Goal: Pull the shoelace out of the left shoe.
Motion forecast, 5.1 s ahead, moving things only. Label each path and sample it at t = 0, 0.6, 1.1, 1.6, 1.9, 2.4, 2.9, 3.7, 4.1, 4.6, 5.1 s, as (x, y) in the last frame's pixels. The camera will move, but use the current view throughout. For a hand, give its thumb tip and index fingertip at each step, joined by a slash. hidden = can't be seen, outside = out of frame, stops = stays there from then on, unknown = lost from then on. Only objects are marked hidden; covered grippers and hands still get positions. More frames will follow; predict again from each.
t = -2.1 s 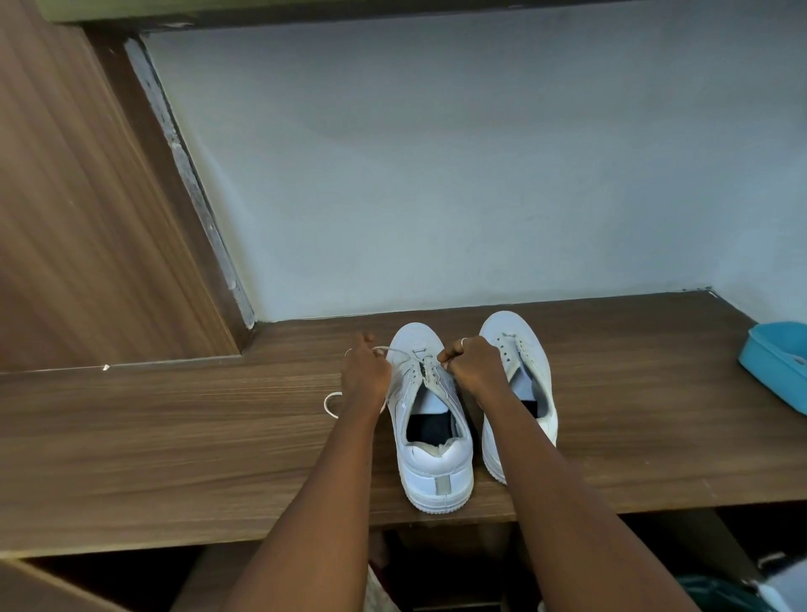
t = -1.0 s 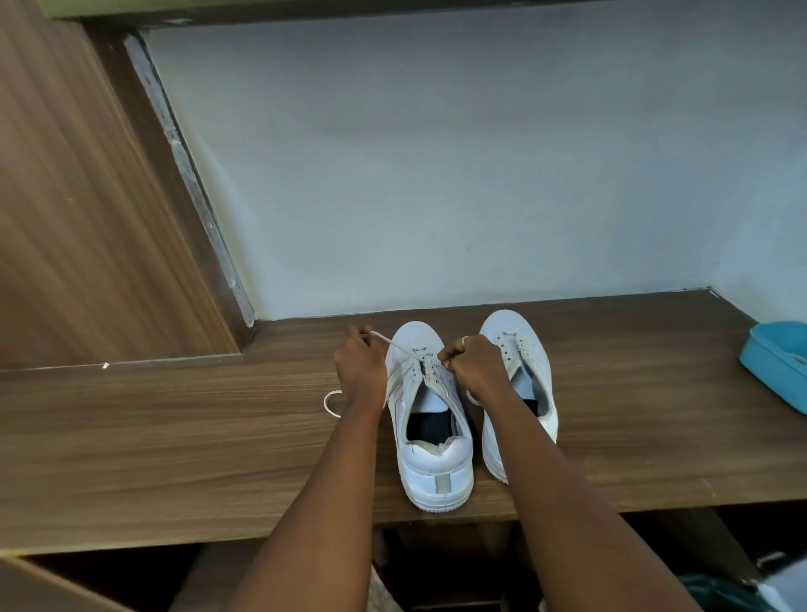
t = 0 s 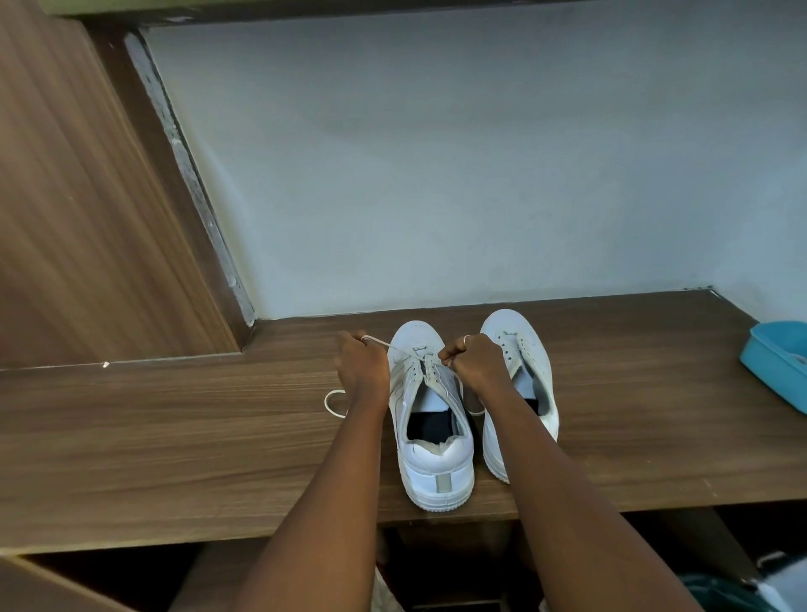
loose white shoelace: (376, 341) (413, 355) (381, 340) (409, 355) (403, 353) (380, 337) (342, 395) (340, 395) (336, 397) (339, 396) (331, 396)
left hand: (359, 344)/(359, 337) (411, 350)/(419, 345) (370, 345)/(376, 341) (407, 353)/(417, 343) (401, 345)/(404, 353) (370, 348)/(376, 349) (401, 347)/(405, 346) (406, 350)/(416, 343) (375, 351)/(383, 343) (403, 350)/(413, 344) (372, 362)/(379, 367)
right hand: (456, 362)/(440, 359) (465, 362)/(441, 360) (465, 363)/(442, 359) (466, 363)/(442, 358) (466, 363)/(442, 360) (465, 363)/(442, 360) (460, 363)/(440, 360) (458, 362)/(440, 360) (454, 366)/(442, 361) (455, 365)/(441, 360) (430, 350)/(423, 353)

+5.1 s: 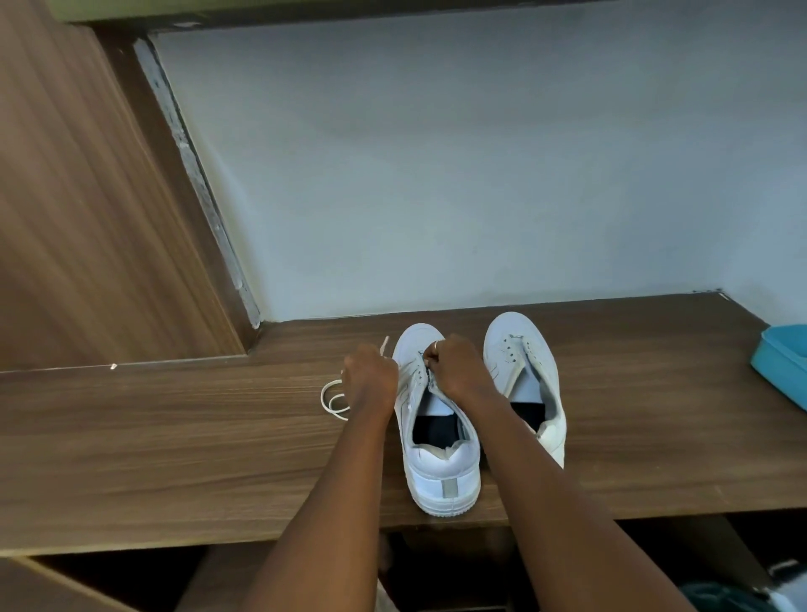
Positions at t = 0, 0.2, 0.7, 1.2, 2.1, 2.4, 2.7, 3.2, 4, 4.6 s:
left hand: (377, 364)/(384, 370) (389, 359)/(389, 357) (405, 367)/(415, 373) (405, 364)/(406, 374) (402, 369)/(408, 368) (403, 369)/(408, 370) (405, 365)/(407, 369) (408, 362)/(407, 368) (423, 363)/(404, 375) (418, 361)/(402, 374)
right hand: (435, 353)/(429, 356) (436, 355)/(426, 354) (439, 357)/(426, 363) (448, 354)/(437, 351) (443, 346)/(440, 344) (445, 357)/(434, 364) (463, 343)/(454, 346) (438, 352)/(437, 349) (485, 329)/(483, 329) (452, 350)/(442, 348)

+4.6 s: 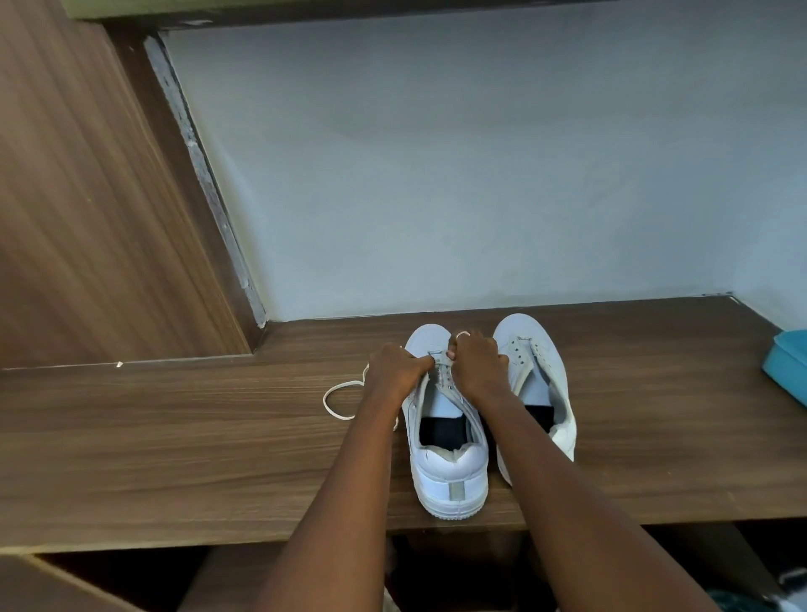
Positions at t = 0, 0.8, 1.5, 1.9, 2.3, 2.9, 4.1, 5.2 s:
loose white shoelace: (347, 397) (370, 390) (369, 391) (369, 389) (367, 389) (368, 387) stops
left hand: (425, 362)/(410, 375) (426, 398)/(422, 378) (420, 387)/(424, 371) (423, 395)/(425, 368) (426, 383)/(432, 378) (420, 384)/(436, 374) (421, 374)/(425, 361) (423, 382)/(430, 368)
right hand: (459, 352)/(448, 350) (456, 342)/(452, 360) (454, 351)/(447, 343) (482, 336)/(486, 328) (437, 353)/(437, 333) (440, 352)/(431, 345) (439, 352)/(440, 349) (439, 352)/(436, 351)

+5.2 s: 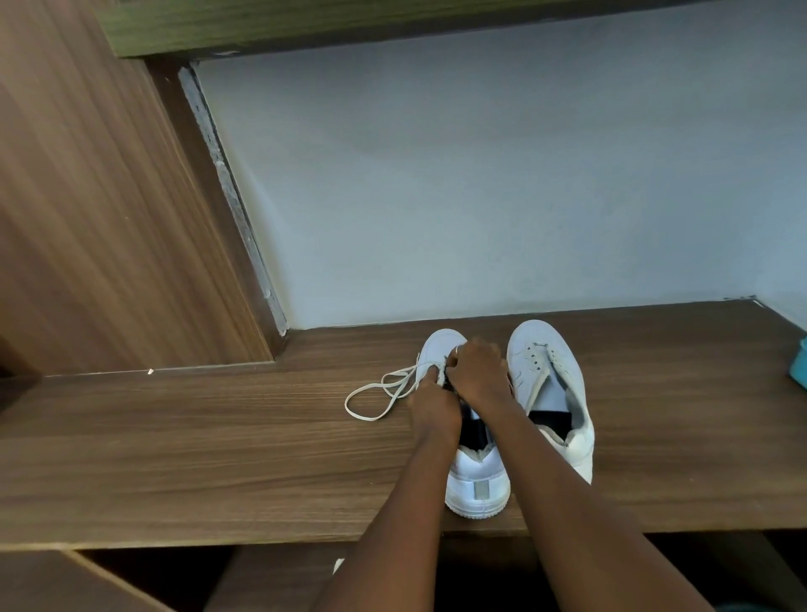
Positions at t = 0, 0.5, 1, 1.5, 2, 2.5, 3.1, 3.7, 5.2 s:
loose white shoelace: (388, 389) (388, 388) (389, 388) (389, 387) (384, 388) (385, 389) (375, 388) (371, 402) (366, 401)
left hand: (440, 388)/(447, 374) (440, 397)/(439, 363) (439, 393)/(440, 366) (443, 393)/(440, 363) (426, 359)/(430, 363) (438, 363)/(431, 369) (381, 365)/(380, 368) (434, 359)/(429, 363) (371, 370)/(376, 368)
right hand: (455, 358)/(453, 357) (494, 356)/(492, 359) (467, 356)/(463, 344) (488, 357)/(482, 351) (490, 357)/(482, 361) (476, 362)/(467, 363) (457, 365)/(471, 377) (454, 363)/(476, 373) (454, 365)/(480, 388)

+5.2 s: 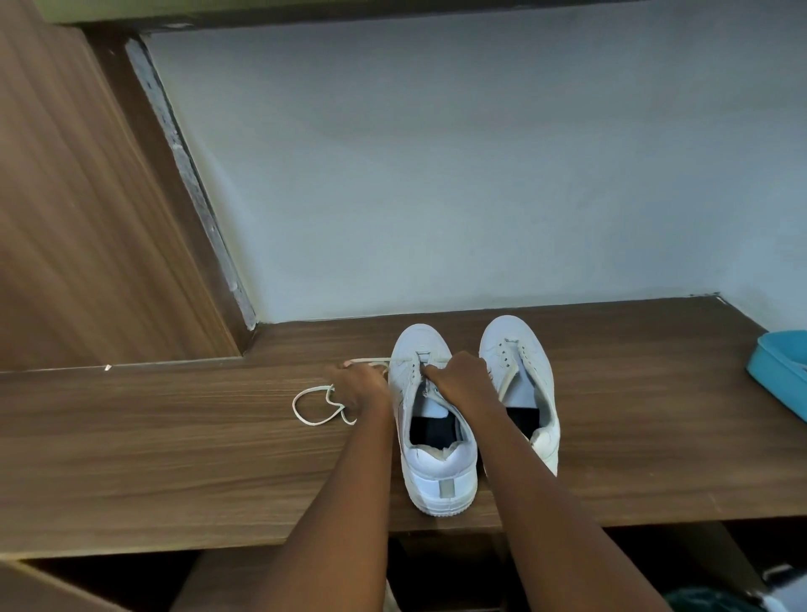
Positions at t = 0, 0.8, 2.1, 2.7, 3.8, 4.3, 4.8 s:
loose white shoelace: (334, 399) (335, 398) (330, 402) (338, 397) (332, 390) (323, 394) (558, 356)
left hand: (340, 367)/(346, 365) (371, 368)/(374, 359) (362, 352)/(341, 352) (371, 366)/(361, 367) (312, 390)/(315, 397) (309, 386)/(322, 401) (514, 337)/(539, 337)
right hand: (424, 362)/(449, 386) (425, 362)/(449, 386) (425, 360)/(449, 388) (426, 362)/(453, 383) (330, 406)/(351, 377) (331, 406)/(326, 407) (537, 372)/(552, 362)

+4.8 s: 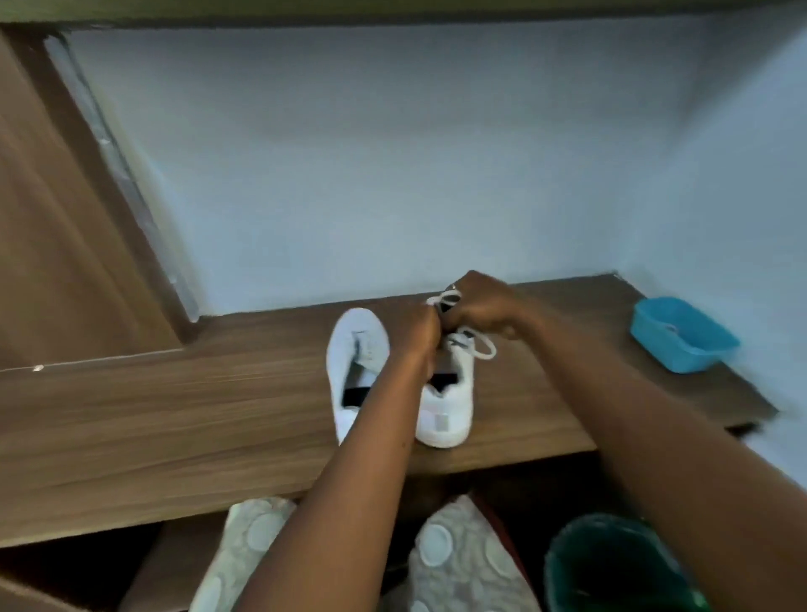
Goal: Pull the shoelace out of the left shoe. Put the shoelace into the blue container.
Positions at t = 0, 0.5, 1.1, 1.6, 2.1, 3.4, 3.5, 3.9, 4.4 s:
loose white shoelace: (456, 321) (713, 573) outside hidden hidden hidden hidden hidden hidden
blue plastic container: (681, 334) (681, 334) (681, 334) (664, 337) (661, 335) (534, 363) (530, 364) (538, 362) (537, 348)
coiled white shoelace: (673, 329) (673, 329) (673, 329) (675, 327) (664, 330) (524, 355) (521, 356) (515, 349) (484, 283)
left hand: (430, 310)/(450, 308) (664, 511)/(707, 560) (666, 541)/(690, 563) (669, 332)/(659, 339) (665, 328)/(649, 330) (497, 331)/(493, 328) (499, 332)/(497, 321) (501, 336)/(506, 329) (454, 267)/(483, 292)
right hand: (442, 336)/(452, 325) (695, 572)/(698, 574) (702, 588)/(683, 578) (703, 340)/(714, 341) (688, 345)/(684, 345) (538, 332)/(533, 326) (534, 335)/(531, 326) (529, 337)/(525, 335) (486, 272)/(481, 263)

